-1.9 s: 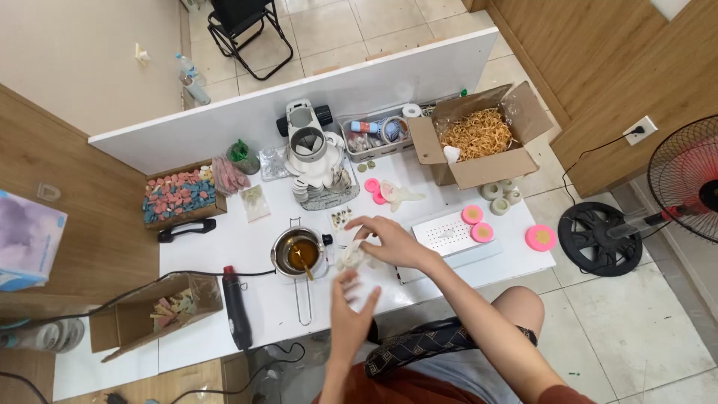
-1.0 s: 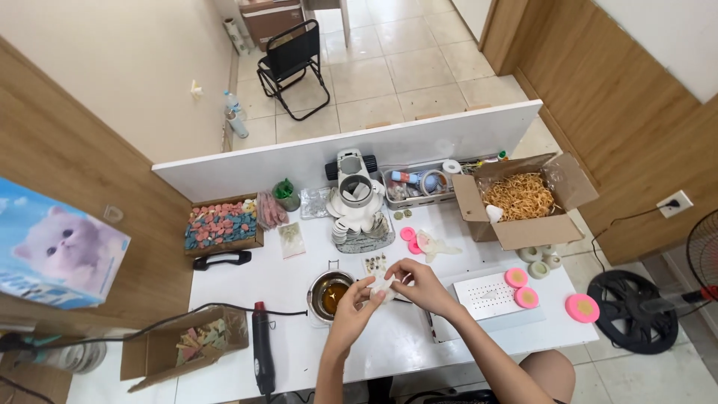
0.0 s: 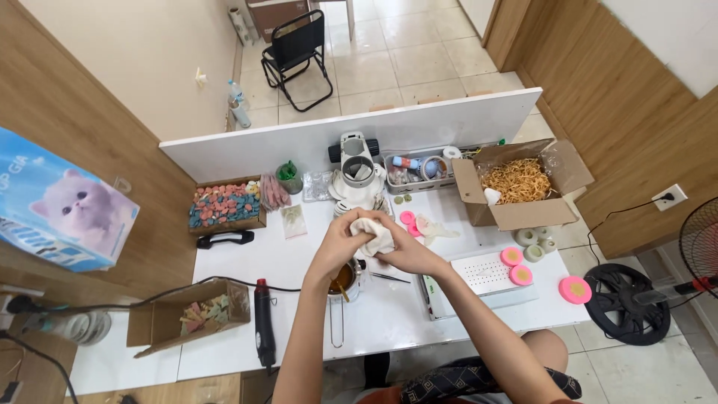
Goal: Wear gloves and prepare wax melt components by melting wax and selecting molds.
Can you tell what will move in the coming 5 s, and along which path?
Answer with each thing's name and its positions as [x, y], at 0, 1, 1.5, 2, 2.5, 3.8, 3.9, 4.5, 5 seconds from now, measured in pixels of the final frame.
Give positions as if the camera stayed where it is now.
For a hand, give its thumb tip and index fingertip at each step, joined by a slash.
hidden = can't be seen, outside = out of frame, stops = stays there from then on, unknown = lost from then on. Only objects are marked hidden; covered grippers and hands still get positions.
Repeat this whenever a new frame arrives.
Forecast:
white latex glove: [374, 235] [417, 221] [414, 218] [416, 230] [421, 233] [355, 188] [356, 190] [353, 192] [391, 240]
left hand: [374, 234]/[375, 226] [369, 253]/[376, 250] [398, 238]/[399, 225] [408, 241]/[408, 227] [372, 242]/[361, 241] [336, 150]/[329, 156] [333, 143]/[325, 150] [362, 178]/[368, 176] [396, 212]/[384, 214]
right hand: [365, 258]/[361, 214] [445, 221]/[435, 207] [426, 214]/[418, 208] [422, 235]/[426, 243] [431, 235]/[426, 227] [417, 239]/[405, 233] [424, 230]/[412, 227] [399, 217]/[397, 171] [403, 214]/[407, 207]

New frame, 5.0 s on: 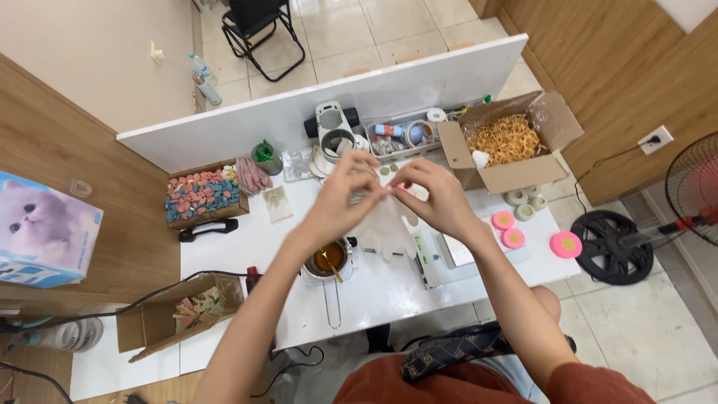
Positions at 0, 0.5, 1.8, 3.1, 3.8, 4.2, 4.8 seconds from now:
white latex glove: [383, 224] [407, 235] [394, 230] [376, 222] [386, 210] [368, 210] [371, 215]
left hand: [386, 195]/[373, 197] [397, 220]/[403, 232] [391, 225]/[392, 222] [368, 213]/[377, 211] [392, 207]/[393, 201] [359, 197]/[363, 183] [398, 204]/[387, 172]
right hand: [393, 194]/[397, 186] [411, 218]/[410, 213] [403, 233]/[410, 224] [388, 241]/[387, 236] [389, 236]/[396, 231] [387, 242]/[389, 238] [415, 216]/[403, 207]

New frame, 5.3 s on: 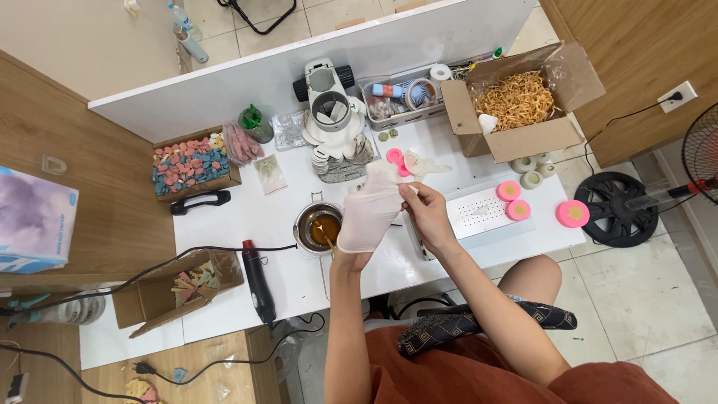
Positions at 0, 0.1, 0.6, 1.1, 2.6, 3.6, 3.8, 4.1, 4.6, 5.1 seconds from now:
white latex glove: [369, 211] [359, 209] [338, 204] [350, 203] [365, 190] [377, 184] [380, 183] [371, 176] [381, 176] [358, 176]
left hand: [375, 203]/[392, 186] [365, 200]/[376, 184] [312, 192]/[338, 163] [340, 194]/[345, 182] [349, 172]/[369, 167] [364, 162]/[399, 157] [374, 156]/[398, 155] [340, 148]/[378, 125] [364, 146]/[396, 137] [313, 151]/[355, 128]
right hand: [404, 188]/[396, 192] [403, 188]/[395, 187] [399, 191]/[398, 180] [376, 223]/[372, 206] [381, 225]/[386, 218] [375, 212]/[370, 211] [375, 212]/[370, 211] [374, 214]/[368, 211] [375, 217]/[370, 215] [374, 220]/[370, 213]

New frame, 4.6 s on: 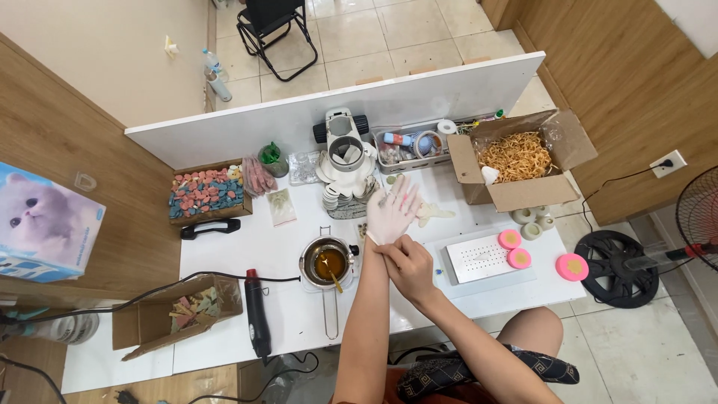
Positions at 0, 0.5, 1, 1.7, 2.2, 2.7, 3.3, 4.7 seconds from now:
white latex glove: [390, 213] [370, 212] [413, 268] [435, 312] [416, 274] [361, 239] [357, 248] [392, 279]
white latex glove: [433, 212] [433, 212] [433, 212] [433, 212] [433, 212] [433, 212] [433, 212] [423, 233]
left hand: [376, 185]/[406, 179] [330, 186]/[368, 169] [379, 221]/[458, 230] [397, 279]/[436, 288] [395, 249]/[471, 245] [332, 200]/[372, 174] [330, 217]/[362, 195] [396, 233]/[414, 227]
right hand: [384, 250]/[379, 248] [383, 253]/[379, 246] [413, 258]/[393, 255] [410, 273]/[390, 276] [400, 282]/[380, 294] [386, 289]/[361, 289] [377, 315]/[361, 303] [446, 219]/[441, 223]

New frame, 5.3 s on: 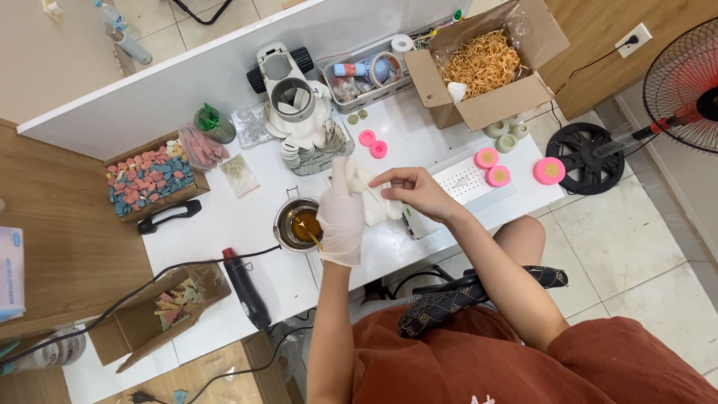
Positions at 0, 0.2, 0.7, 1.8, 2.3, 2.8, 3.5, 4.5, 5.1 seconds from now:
white latex glove: [340, 219] [313, 215] [323, 221] [325, 241] [358, 235] [316, 223] [346, 211] [398, 202] [378, 210]
white latex glove: [376, 196] [340, 187] [371, 182] [401, 186] [375, 195] [315, 190] [346, 164] [419, 155] [372, 157]
left hand: [351, 183]/[345, 162] [318, 166]/[316, 157] [346, 167]/[355, 160] [362, 219]/[340, 175] [352, 186]/[377, 168] [285, 177]/[308, 168] [348, 154]/[347, 137] [419, 157]/[397, 131] [388, 148]/[399, 143]
right hand: [388, 193]/[375, 184] [417, 159]/[410, 149] [386, 170]/[371, 156] [409, 163]/[395, 156] [378, 205]/[366, 190] [412, 155]/[409, 143] [396, 164]/[394, 139] [412, 195]/[402, 173] [423, 167]/[386, 173]

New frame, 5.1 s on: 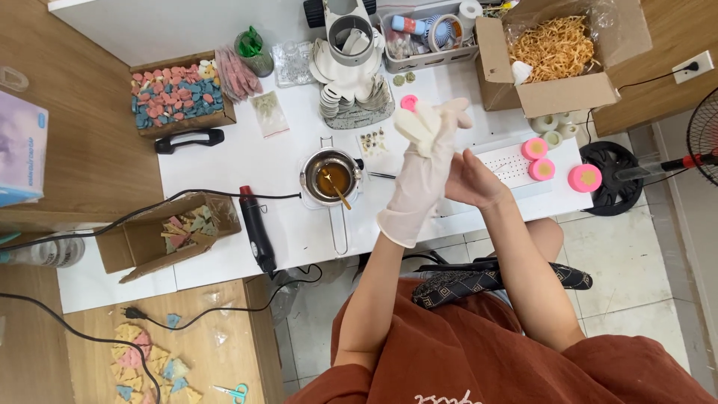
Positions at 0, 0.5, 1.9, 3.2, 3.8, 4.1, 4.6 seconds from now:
white latex glove: [420, 185] [357, 168] [357, 165] [405, 124] [398, 57] [391, 71] [407, 145]
white latex glove: [421, 127] [408, 147] [434, 126] [457, 76] [442, 85] [424, 66] [433, 104]
left hand: [450, 120]/[459, 118] [359, 101]/[380, 99] [357, 98]/[385, 78] [448, 100]/[433, 97] [455, 37]/[429, 38] [433, 47]/[424, 47] [437, 119]/[429, 110]
right hand: [469, 150]/[423, 148] [462, 187]/[446, 158] [500, 134]/[497, 111] [515, 32]/[486, 10] outside [467, 37]/[447, 36] [435, 107]/[425, 110]

